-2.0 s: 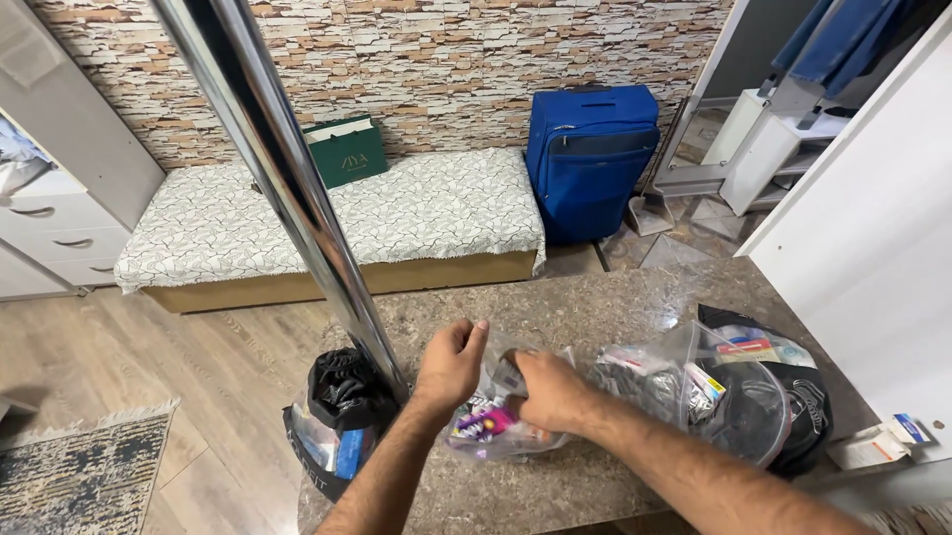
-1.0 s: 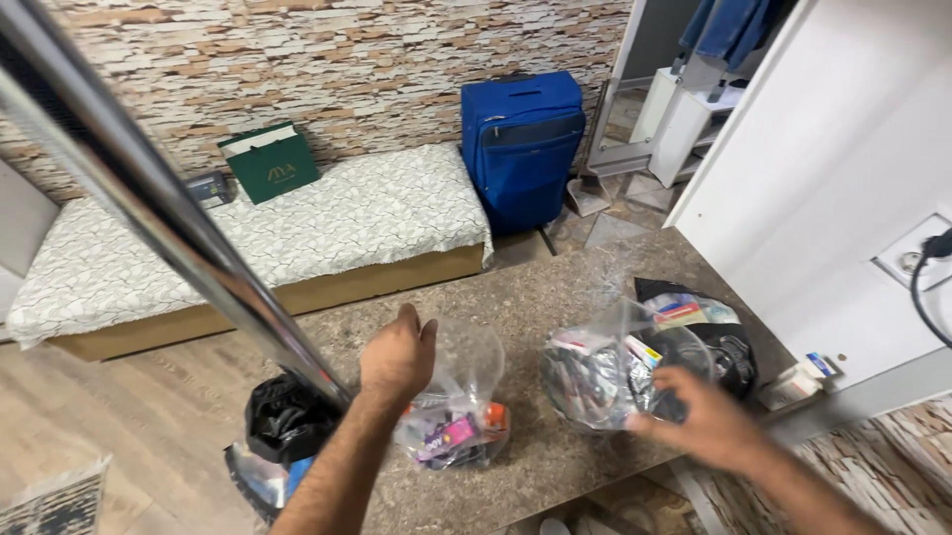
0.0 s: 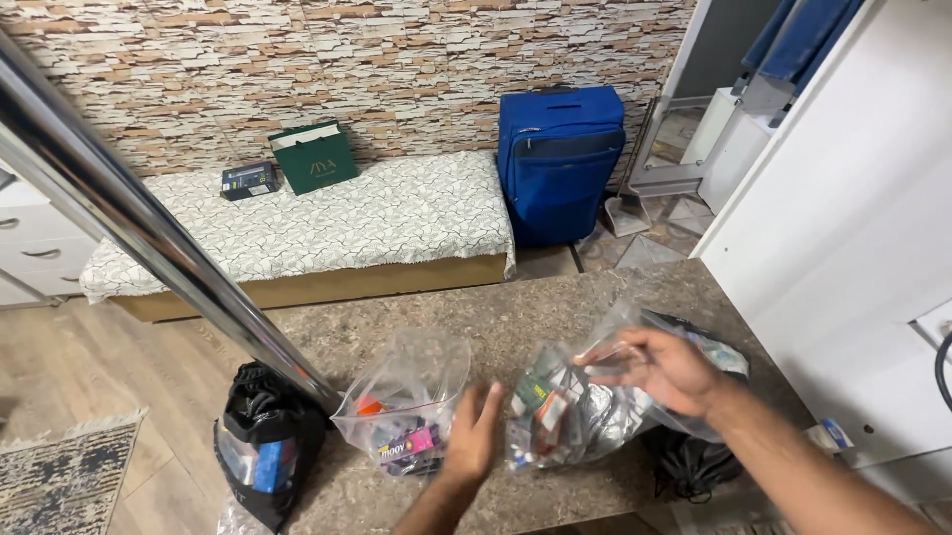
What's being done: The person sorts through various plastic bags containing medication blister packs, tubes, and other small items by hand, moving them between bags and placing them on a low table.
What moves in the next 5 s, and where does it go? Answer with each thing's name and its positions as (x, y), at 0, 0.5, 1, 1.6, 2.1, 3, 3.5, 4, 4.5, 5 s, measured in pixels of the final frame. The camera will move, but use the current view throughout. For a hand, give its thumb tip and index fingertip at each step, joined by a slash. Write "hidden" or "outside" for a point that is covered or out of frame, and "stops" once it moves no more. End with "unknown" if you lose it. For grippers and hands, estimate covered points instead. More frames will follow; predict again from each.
clear zip bag full of blister packs: (588, 401) (571, 407) (538, 401) (553, 423) (561, 447) (565, 448) (563, 447) (566, 445) (567, 445) (562, 437)
green Torex packet: (533, 392) (533, 392) (533, 392) (533, 392) (533, 392) (533, 392) (533, 392) (532, 443) (524, 439) (519, 429)
left hand: (496, 387)/(481, 381) (498, 395)/(538, 405) (460, 403)/(520, 426) (496, 464)/(497, 464) (503, 484)/(486, 459) (503, 483)/(509, 480) (512, 496)/(506, 483) (514, 487)/(512, 477) (501, 466)/(500, 466) (510, 457)/(509, 442)
right hand: (623, 330)/(622, 353) (610, 311)/(619, 337) (582, 306)/(563, 320) (599, 354)/(573, 377) (574, 476)/(574, 485) (556, 487)/(546, 475) (554, 461)/(553, 461) (565, 524)/(550, 509) (530, 495)/(528, 495) (522, 493)/(516, 483)

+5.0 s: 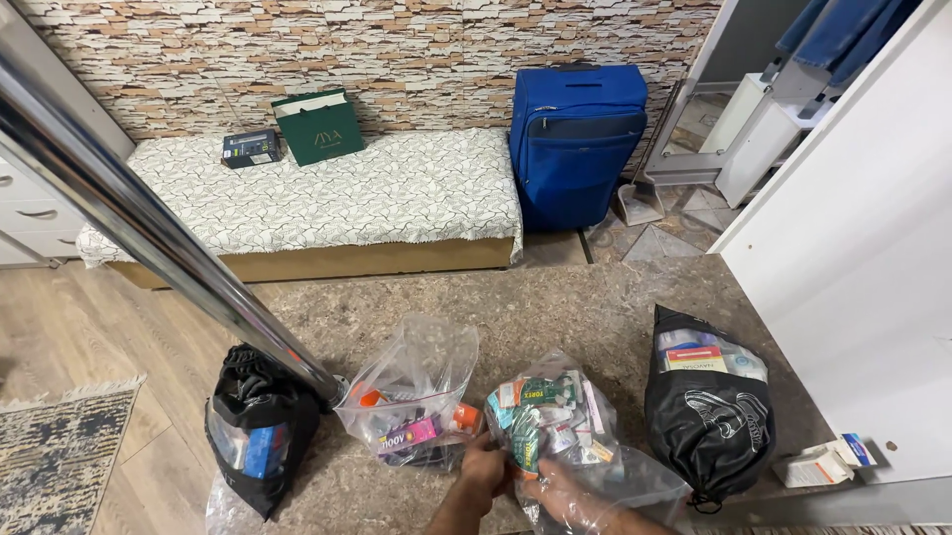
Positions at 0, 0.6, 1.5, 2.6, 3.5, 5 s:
clear zip bag full of blister packs: (565, 434) (564, 430) (570, 426) (576, 406) (579, 403) (567, 446)
green Torex packet: (525, 443) (529, 440) (530, 438) (532, 404) (532, 381) (623, 482)
left hand: (510, 450)/(510, 434) (498, 438)/(497, 430) (509, 436)/(515, 441) (511, 405)/(504, 390) (516, 383)/(518, 374) (488, 356)/(485, 325)
right hand: (522, 488)/(515, 476) (525, 471)/(536, 466) (528, 472)/(527, 465) (531, 449)/(529, 438) (527, 423)/(522, 409) (663, 507)/(659, 504)

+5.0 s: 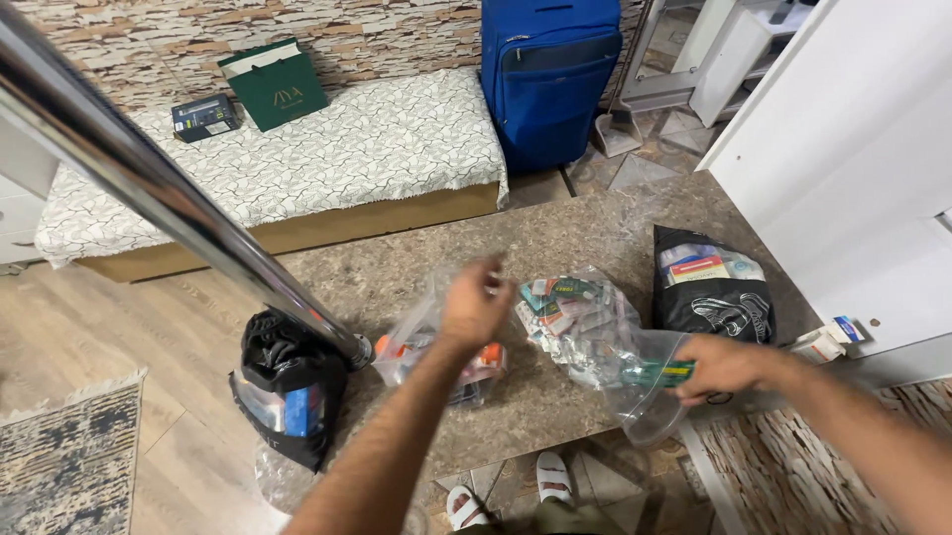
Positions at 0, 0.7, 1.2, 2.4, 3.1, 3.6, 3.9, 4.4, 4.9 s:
clear zip bag with orange-capped bottles and purple box: (431, 349) (454, 330) (443, 350) (422, 362) (445, 379) (590, 360) stops
clear zip bag full of blister packs: (595, 339) (595, 339) (595, 339) (595, 339) (602, 347) (586, 336) (562, 306) (562, 313) (567, 294)
green Torex packet: (657, 373) (721, 268) (437, 287) (475, 346) (464, 373) stops
left hand: (511, 285)/(502, 257) (405, 298)/(394, 283) (401, 280)/(391, 283) (372, 266)/(368, 266) (414, 308)/(423, 291) (570, 347)/(524, 298) (493, 294)/(500, 289) (490, 267)/(504, 270) (479, 251)/(481, 254)
right hand: (683, 397)/(678, 395) (734, 301)/(743, 299) (446, 328)/(442, 309) (495, 326)/(484, 317) (669, 417)/(681, 339) (628, 293)/(626, 308) (612, 245)/(615, 261) (599, 350)/(582, 269) (613, 243)/(599, 240)

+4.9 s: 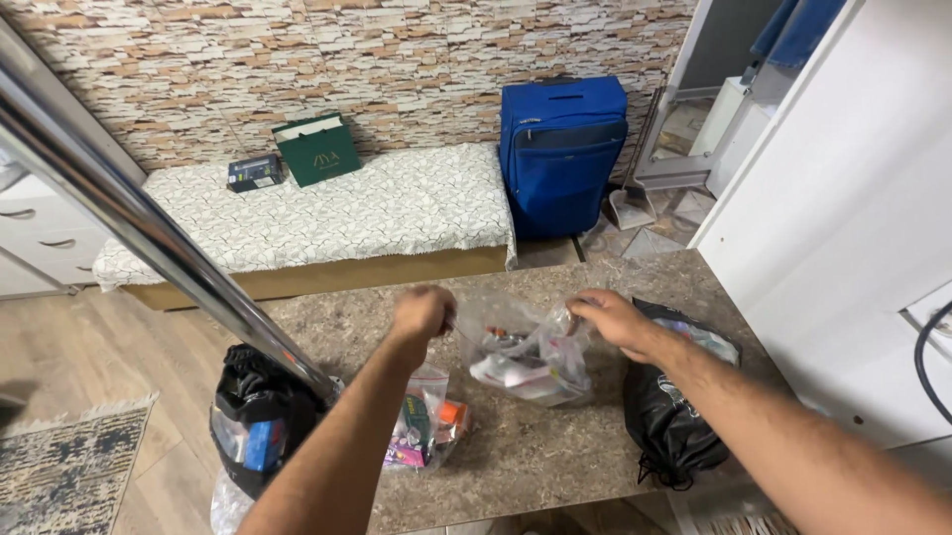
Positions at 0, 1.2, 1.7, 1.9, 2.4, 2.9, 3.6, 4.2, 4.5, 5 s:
clear zip bag full of blister packs: (524, 354) (497, 373) (510, 385) (519, 383) (514, 362) (561, 358) (551, 356) (539, 365) (554, 399) (586, 418)
left hand: (446, 304)/(451, 307) (486, 319)/(499, 323) (427, 304)/(436, 310) (432, 302)/(429, 306) (537, 346)/(504, 323) (486, 376)/(485, 372) (534, 315)/(518, 316) (537, 334)/(521, 364) (581, 345)/(565, 360) (615, 370)/(600, 383)
right hand: (576, 308)/(566, 304) (553, 348)/(563, 293) (527, 345)/(545, 357) (529, 344)/(541, 356) (536, 341)/(530, 347) (539, 328)/(537, 340) (493, 365)/(503, 383) (573, 383)/(575, 389) (579, 382)/(558, 377) (534, 404)/(531, 392)

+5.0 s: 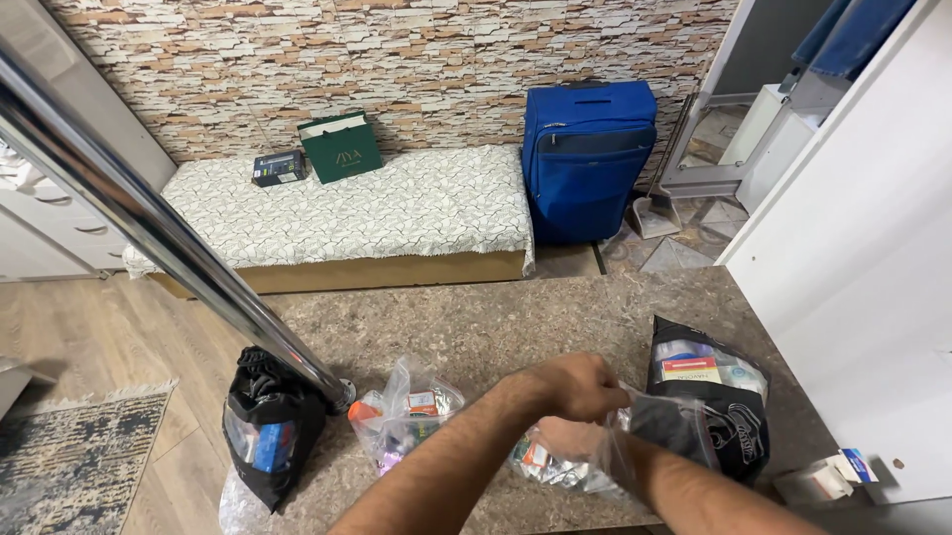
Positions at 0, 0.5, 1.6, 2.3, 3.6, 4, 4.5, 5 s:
clear zip bag with orange-capped bottles and purple box: (405, 413) (405, 413) (405, 413) (295, 446) (121, 451) (73, 458) (172, 445) (160, 419)
clear zip bag full of blister packs: (595, 449) (569, 445) (536, 356) (501, 376) stops
blister pack of orange tablets: hidden hidden (567, 384) (638, 359) (378, 411) stops
left hand: (628, 403)/(611, 415) (593, 381)/(585, 393) (527, 382)/(516, 389) (411, 385)/(410, 341) (327, 338)/(326, 356) (305, 360)/(301, 365) (351, 457)/(322, 437) (308, 348)/(320, 354)
right hand: (543, 425)/(540, 410) (553, 396)/(542, 388) (596, 380)/(596, 371) (676, 344)/(671, 340) (447, 374)/(448, 368) (457, 358)/(439, 326) (469, 348)/(458, 316) (506, 301)/(500, 311)

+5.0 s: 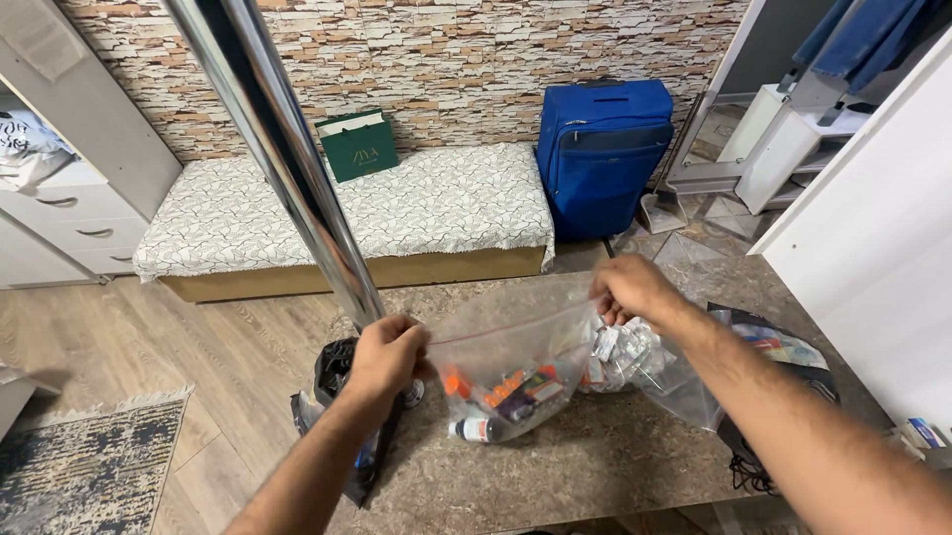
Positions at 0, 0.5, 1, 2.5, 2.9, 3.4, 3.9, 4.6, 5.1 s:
clear zip bag with orange-capped bottles and purple box: (509, 369) (509, 367) (505, 369) (504, 395) (504, 400) stops
left hand: (420, 334)/(427, 340) (427, 327)/(425, 325) (434, 335)/(428, 328) (447, 353)/(444, 347) (452, 355)/(450, 350) (455, 363)/(451, 356) (463, 361)/(459, 354) (474, 353)/(474, 343) (470, 349)/(470, 347)
right hand: (603, 284)/(594, 294) (595, 303)/(598, 305) (552, 332)/(548, 289) (473, 346)/(476, 337) (475, 352)/(476, 343) (482, 358)/(484, 352) (491, 355)/(488, 350) (496, 349)/(488, 336) (500, 346)/(498, 343)

